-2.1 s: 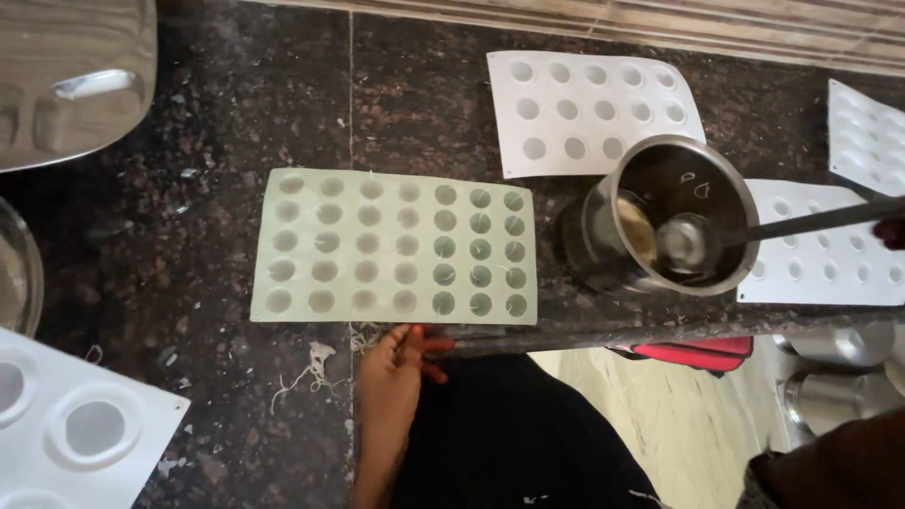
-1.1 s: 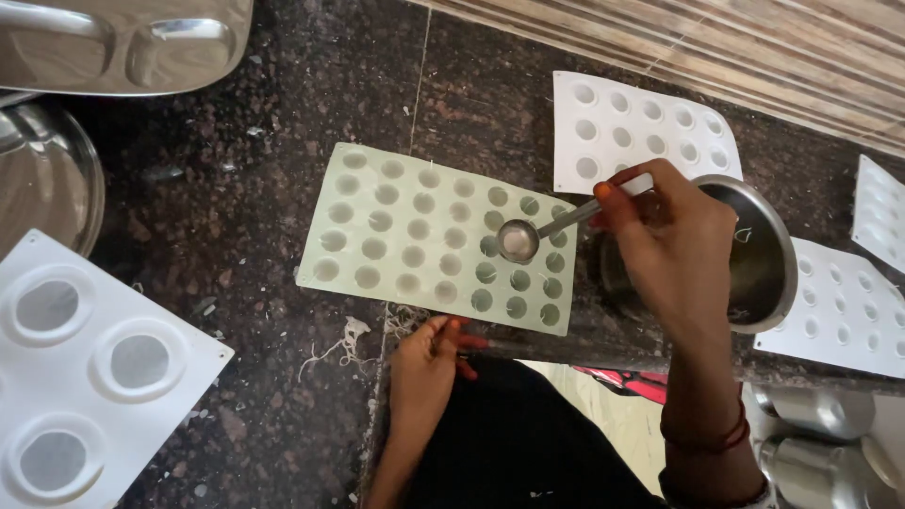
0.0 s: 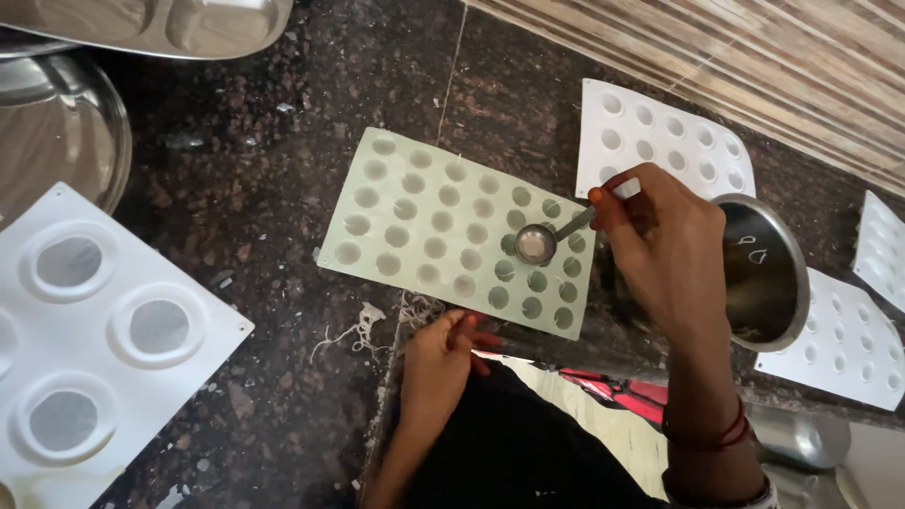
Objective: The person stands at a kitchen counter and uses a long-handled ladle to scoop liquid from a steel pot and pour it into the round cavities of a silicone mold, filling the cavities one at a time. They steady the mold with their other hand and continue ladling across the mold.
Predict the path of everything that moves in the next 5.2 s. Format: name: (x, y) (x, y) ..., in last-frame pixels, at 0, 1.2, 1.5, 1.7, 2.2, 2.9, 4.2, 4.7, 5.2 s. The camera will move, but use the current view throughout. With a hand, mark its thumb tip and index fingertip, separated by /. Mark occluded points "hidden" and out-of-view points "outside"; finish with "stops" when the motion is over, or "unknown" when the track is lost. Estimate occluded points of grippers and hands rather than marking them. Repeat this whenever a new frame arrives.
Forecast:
long-handled steel ladle: (571, 226) (552, 226) (549, 226) (546, 227) (543, 230) (537, 234) (580, 225) (835, 243) (757, 255)
left hand: (468, 324)/(483, 314) (471, 324)/(485, 317) (471, 322)/(485, 317) (471, 324)/(486, 317) (471, 324)/(487, 319) (471, 324)/(486, 317) (470, 323)/(483, 319) (457, 325)/(466, 323) (449, 326)/(456, 323)
right hand: (597, 194)/(607, 193) (552, 198)/(576, 197) (548, 200)/(571, 195) (544, 202)/(566, 195) (536, 204)/(560, 202) (526, 205)/(551, 199) (603, 192)/(618, 196) outside (780, 261)/(794, 252)

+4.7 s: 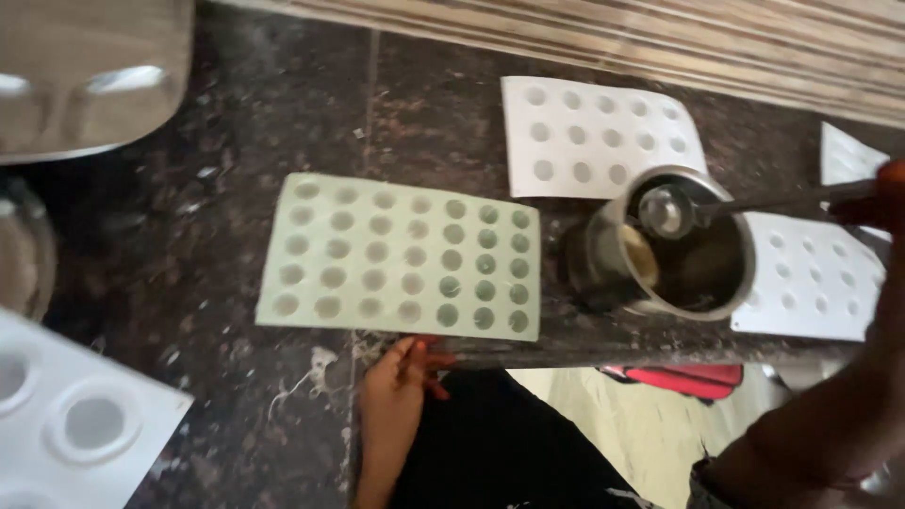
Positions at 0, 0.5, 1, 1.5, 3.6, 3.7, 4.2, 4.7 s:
long-handled steel ladle: (749, 205) (692, 224) (671, 228) (727, 235) hidden (686, 239) (519, 247) (501, 255)
right hand: (873, 179)/(857, 175) (715, 226)/(727, 214) (693, 241)/(700, 222) (784, 220)/(792, 216) unknown

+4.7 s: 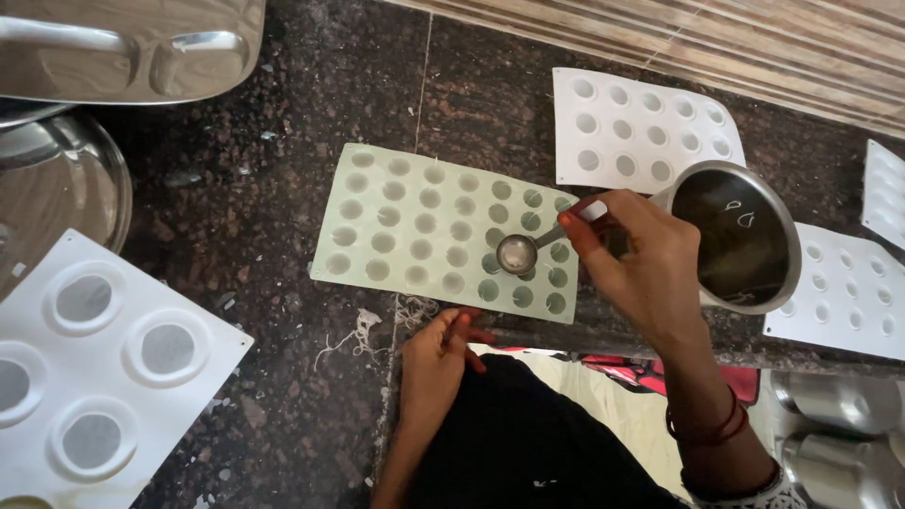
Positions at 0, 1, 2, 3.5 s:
long-handled steel ladle: (547, 238) (500, 251) hidden (711, 227)
right hand: (565, 222)/(578, 208) (504, 249)/(517, 238) (468, 271)/(487, 259) (739, 230)/(756, 217)

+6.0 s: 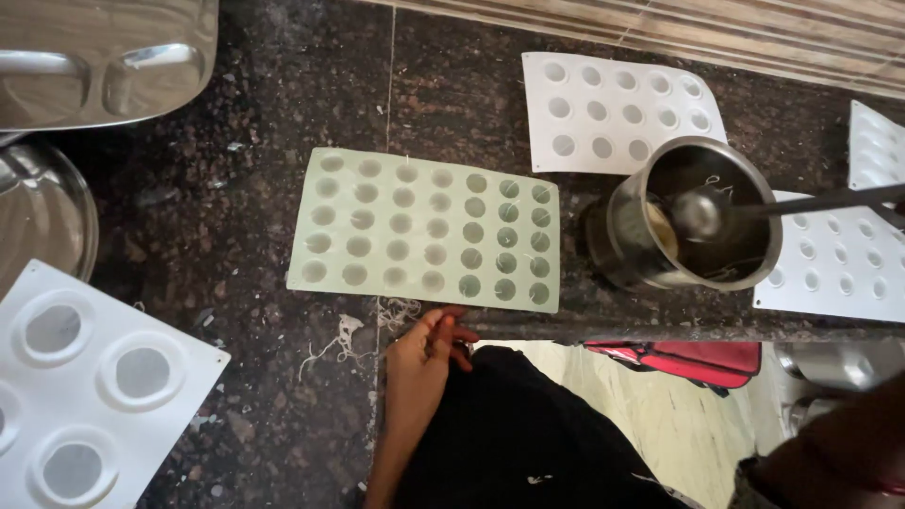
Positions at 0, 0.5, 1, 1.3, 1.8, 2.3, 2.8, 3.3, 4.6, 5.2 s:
long-handled steel ladle: hidden (560, 243) (534, 256) (525, 261) (497, 267) (477, 272) (471, 271) (592, 222) (732, 177) (798, 202)

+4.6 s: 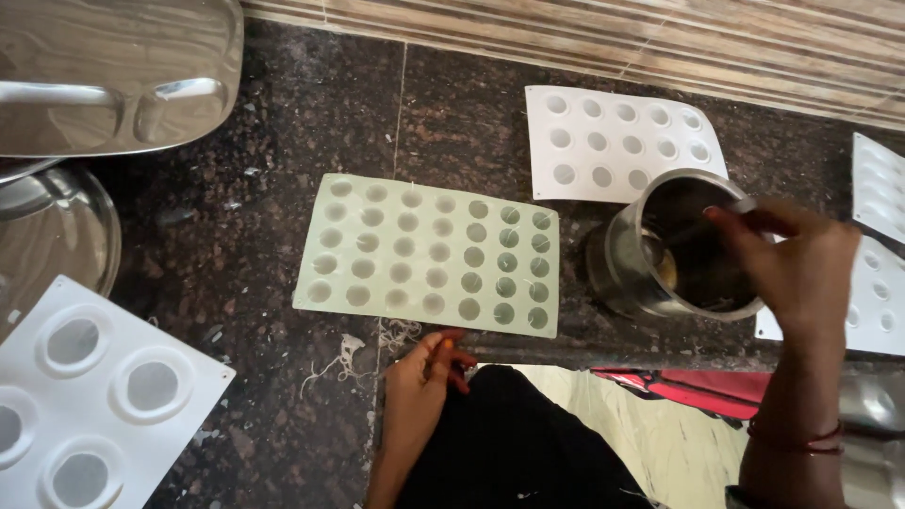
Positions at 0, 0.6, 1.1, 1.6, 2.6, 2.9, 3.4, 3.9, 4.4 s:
long-handled steel ladle: (735, 209) (800, 236) (863, 242) (867, 250) (610, 184) (589, 190) (577, 196) (564, 192) (554, 193)
right hand: (717, 220)/(734, 214) (876, 213)/(876, 215) outside outside (658, 146)/(664, 153) (619, 154)/(627, 158) (597, 158)/(611, 165) (569, 155)/(588, 158) (549, 156)/(569, 158)

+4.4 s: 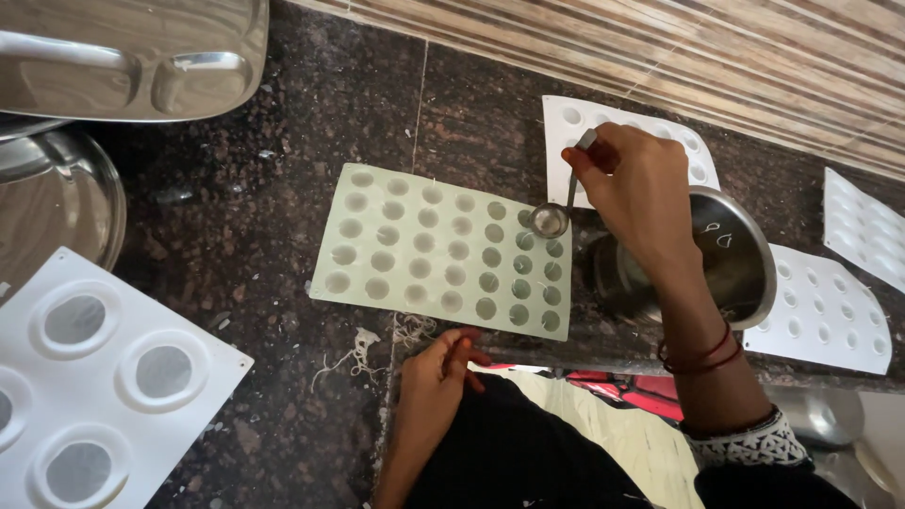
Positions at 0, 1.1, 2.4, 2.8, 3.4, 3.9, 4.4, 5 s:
long-handled steel ladle: (571, 191) (604, 202) (537, 239) (538, 240) (717, 189) (712, 233) (672, 236) (747, 230)
left hand: (467, 345)/(478, 335) (470, 343)/(481, 336) (467, 345)/(478, 338) (467, 345)/(478, 338) (456, 350)/(465, 341) stops
right hand: (569, 154)/(587, 157) (624, 166)/(634, 170) (509, 186)/(524, 180) (507, 188)/(518, 178) (771, 158)/(778, 163) (734, 205)/(749, 202) (677, 212)/(698, 213) (798, 201)/(807, 208)

